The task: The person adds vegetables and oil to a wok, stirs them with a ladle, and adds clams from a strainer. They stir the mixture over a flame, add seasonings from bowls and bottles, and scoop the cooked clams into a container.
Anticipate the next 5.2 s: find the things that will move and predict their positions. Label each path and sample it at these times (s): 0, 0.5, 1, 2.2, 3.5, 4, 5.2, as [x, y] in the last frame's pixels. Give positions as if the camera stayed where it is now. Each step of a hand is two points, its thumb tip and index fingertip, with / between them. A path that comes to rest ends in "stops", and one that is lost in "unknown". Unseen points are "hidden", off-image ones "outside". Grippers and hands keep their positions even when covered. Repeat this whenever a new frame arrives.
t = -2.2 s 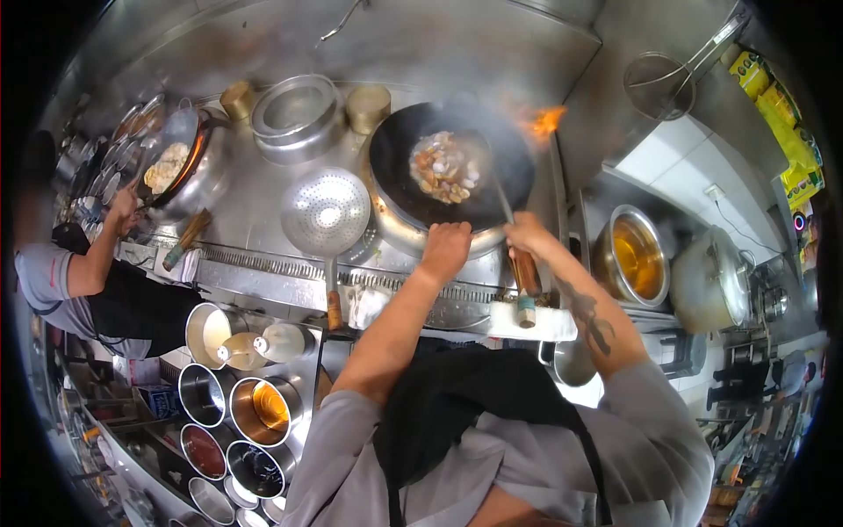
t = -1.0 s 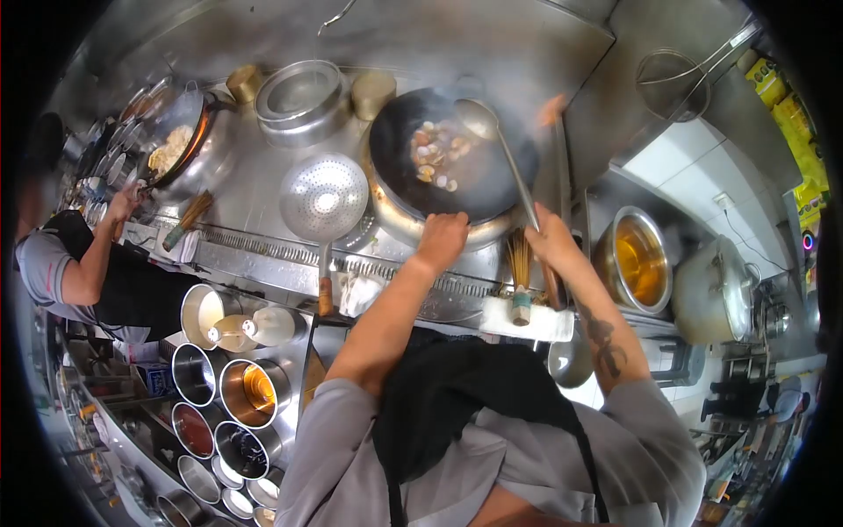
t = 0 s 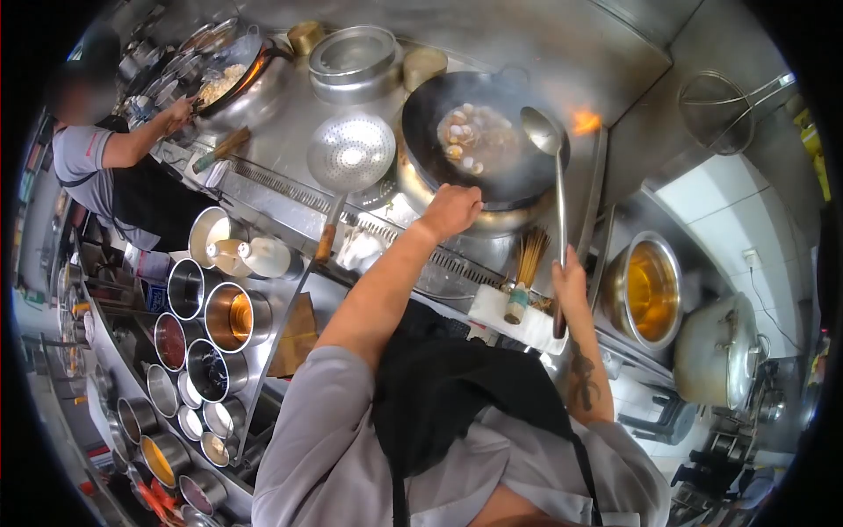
steel ladle with wooden handle: [560, 204] [550, 194] [289, 216] [199, 302] [192, 278] [440, 172] [537, 188]
pale squeeze bottle with white cap: [265, 257] [265, 257] [265, 257] [265, 257] [265, 257] [273, 252] [399, 111]
left hand: [481, 205]/[475, 204] [411, 264]/[410, 241] [299, 368]/[296, 362] [252, 381]/[247, 371] [275, 299]/[241, 283] [290, 258]/[257, 249] [400, 121]/[413, 88]
right hand: [557, 262]/[568, 242] [548, 246]/[553, 231] [343, 273]/[329, 260] [223, 321]/[222, 312] [218, 291]/[217, 290] [443, 229]/[443, 212] [540, 241]/[532, 227]

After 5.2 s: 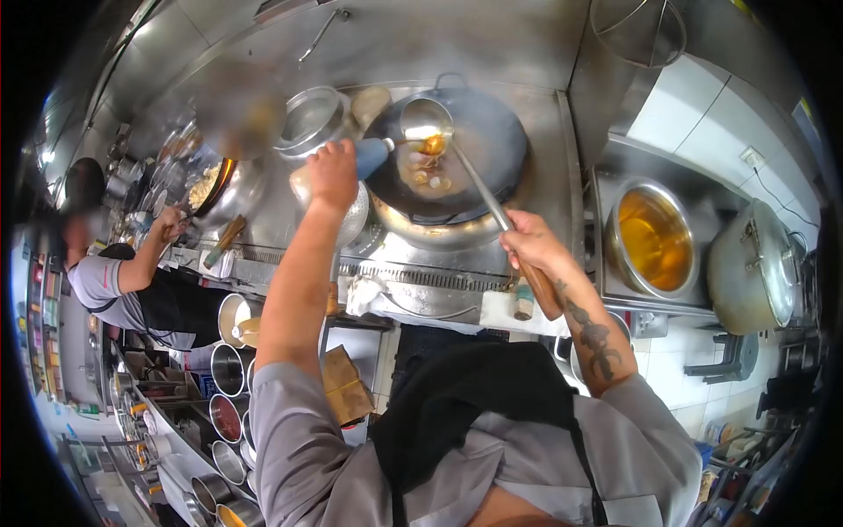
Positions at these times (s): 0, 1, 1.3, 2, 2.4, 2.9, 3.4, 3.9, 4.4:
steel ladle with wooden handle: [481, 188] [475, 174] [454, 177] [455, 181] [463, 188] [472, 194] [469, 198] [495, 191] [477, 185]
pale squeeze bottle with white cap: [345, 166] [261, 323] [282, 322] [294, 325] stops
squeeze bottle of dark sauce: [249, 332] [249, 332] [249, 332] [250, 331] [250, 328] [171, 284] [310, 173] [359, 161] [356, 156]
left hand: [345, 176]/[343, 144] [278, 323]/[252, 324] [293, 326]/[267, 328] [266, 326]/[239, 337] [263, 321]/[240, 331] [185, 276]/[154, 281] [322, 178]/[318, 146] [371, 160]/[371, 136] [370, 173]/[344, 148]
right hand: [502, 238]/[492, 227] [507, 225]/[506, 201] [487, 229]/[488, 204] [489, 239]/[489, 214] [491, 245]/[489, 223] [493, 250]/[487, 234] [489, 255]/[480, 241] [512, 245]/[502, 233] [495, 237]/[496, 220]

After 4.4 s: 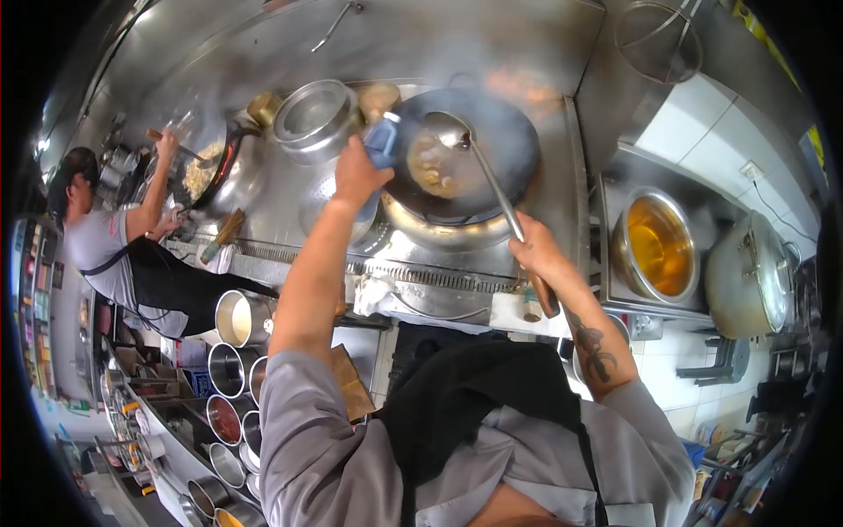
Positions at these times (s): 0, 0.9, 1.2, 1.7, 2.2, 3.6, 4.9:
black wok: [456, 157] [456, 157] [456, 157] [456, 157] [456, 157] [452, 160] [431, 159]
steel ladle with wooden handle: [495, 188] [463, 192] [498, 185] [476, 187] [491, 188] [509, 190] [298, 262]
squeeze bottle of dark sauce: [373, 153] [228, 312] [254, 316] [259, 322] stops
left hand: [386, 170]/[360, 143] [249, 313]/[224, 310] [271, 317]/[245, 316] [267, 337]/[245, 332] [438, 255]/[433, 238] [466, 226]/[456, 231] [242, 315]/[233, 310]
right hand: [513, 241]/[512, 223] [482, 229]/[478, 224] [513, 222]/[514, 220] [475, 198]/[475, 203] [499, 224]/[502, 220] [518, 264]/[528, 239] [336, 291]/[328, 284]

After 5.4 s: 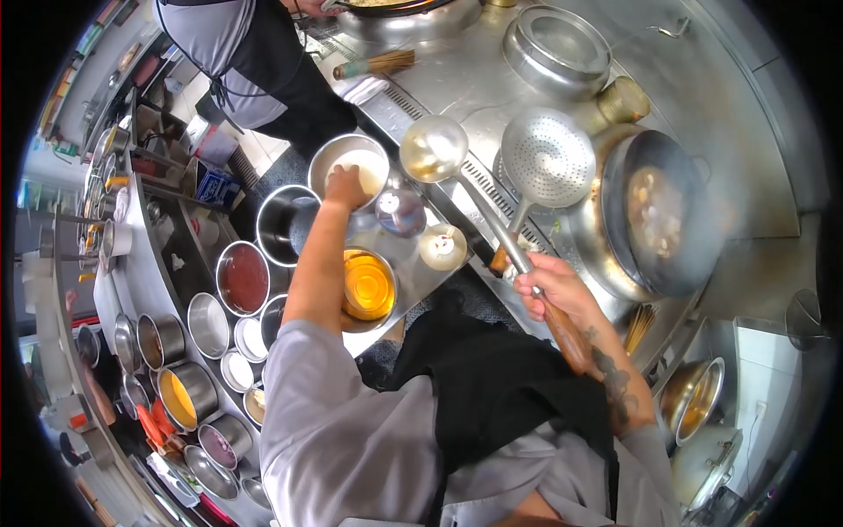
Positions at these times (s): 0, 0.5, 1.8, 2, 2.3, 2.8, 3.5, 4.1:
steel ladle with wooden handle: [494, 221] [484, 224] [503, 231] [503, 232] [505, 235] [509, 238] [583, 266] [697, 306]
left hand: [371, 192]/[355, 171] [373, 191]/[356, 175] [384, 172]/[378, 166] [362, 195]/[356, 189] [364, 195]/[361, 191] [372, 188]/[369, 186] [491, 142]/[484, 139] [568, 242]/[568, 219]
right hand: [523, 280]/[511, 266] [509, 275]/[499, 270] [520, 278]/[520, 276] [520, 280]/[520, 279] [522, 281]/[522, 280] [523, 281]/[523, 280] [595, 308]/[581, 296] [677, 333]/[677, 327]

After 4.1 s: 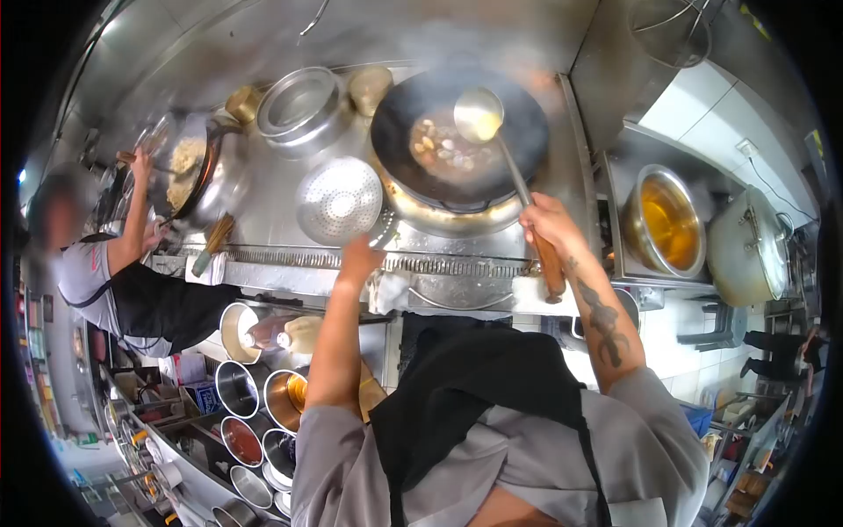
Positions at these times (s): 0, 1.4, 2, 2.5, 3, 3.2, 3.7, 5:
black wok: [460, 140] [459, 138] [463, 147] [466, 151] [463, 148] [462, 146] [459, 174] [463, 159]
steel ladle with wooden handle: [515, 174] [491, 185] [529, 179] [530, 203] [527, 201] [532, 214] [525, 175] [536, 218]
white cloth: [391, 291] [444, 207] [457, 217] [459, 222] [451, 221] [452, 215] [449, 283] [457, 235]
left hand: [382, 249]/[369, 234] [457, 193]/[458, 195] [471, 211]/[476, 209] [472, 209]/[477, 208] [461, 212]/[468, 211] [462, 207]/[467, 204] [462, 261]/[467, 261] [466, 214]/[473, 212]
right hand: [522, 216]/[518, 212] [515, 226]/[508, 223] [580, 231]/[569, 203] [592, 251]/[577, 223] [588, 245]/[574, 219] [593, 264]/[575, 231] [578, 225]/[569, 203] [599, 259]/[587, 233]

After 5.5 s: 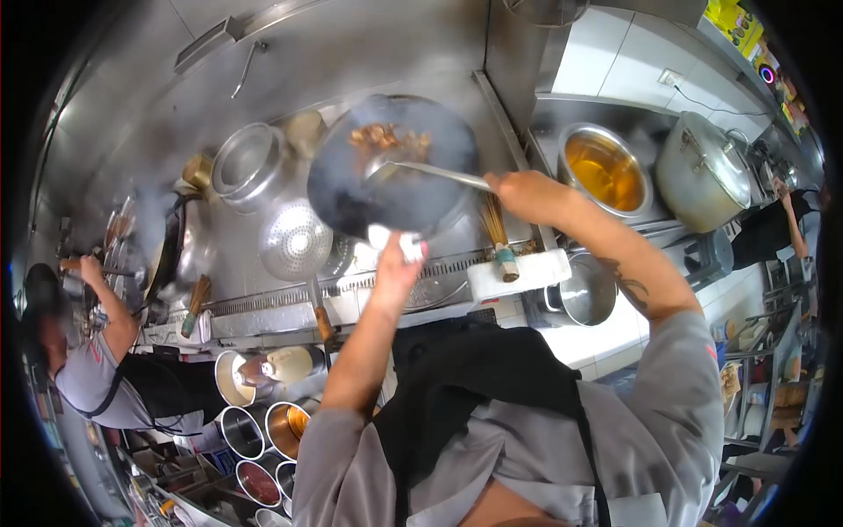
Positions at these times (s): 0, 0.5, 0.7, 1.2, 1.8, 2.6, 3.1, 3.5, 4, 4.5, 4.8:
black wok: [393, 169] [390, 173] [393, 178] [382, 156] [381, 156] [397, 190] [390, 167] [388, 165] [388, 165] [386, 172] [391, 175]
steel ladle with wooden handle: [445, 173] [454, 185] [447, 165] [463, 135] [437, 170] [443, 168] [447, 178] [443, 186] [446, 177] [444, 197] [438, 172]
white cloth: [395, 242] [390, 226] [406, 269] [386, 217] [386, 215] [408, 287] [387, 235] [382, 232] [382, 232] [382, 242] [396, 264]
left hand: [402, 233]/[408, 230] [399, 214]/[402, 213] [412, 251]/[417, 250] [395, 208]/[396, 207] [396, 209]/[398, 208] [416, 266]/[419, 263] [397, 229]/[400, 229] [391, 221]/[396, 219] [391, 226]/[395, 224] [388, 218]/[393, 217] [403, 255]/[407, 254]
right hand: [508, 195]/[499, 185] [516, 202]/[506, 195] [505, 187]/[494, 177] [500, 161]/[497, 153] [498, 189]/[483, 177] [502, 195]/[490, 181] [504, 203]/[495, 189] [510, 206]/[497, 187] [497, 200]/[492, 192] [511, 215]/[501, 204] [495, 201]/[489, 190]

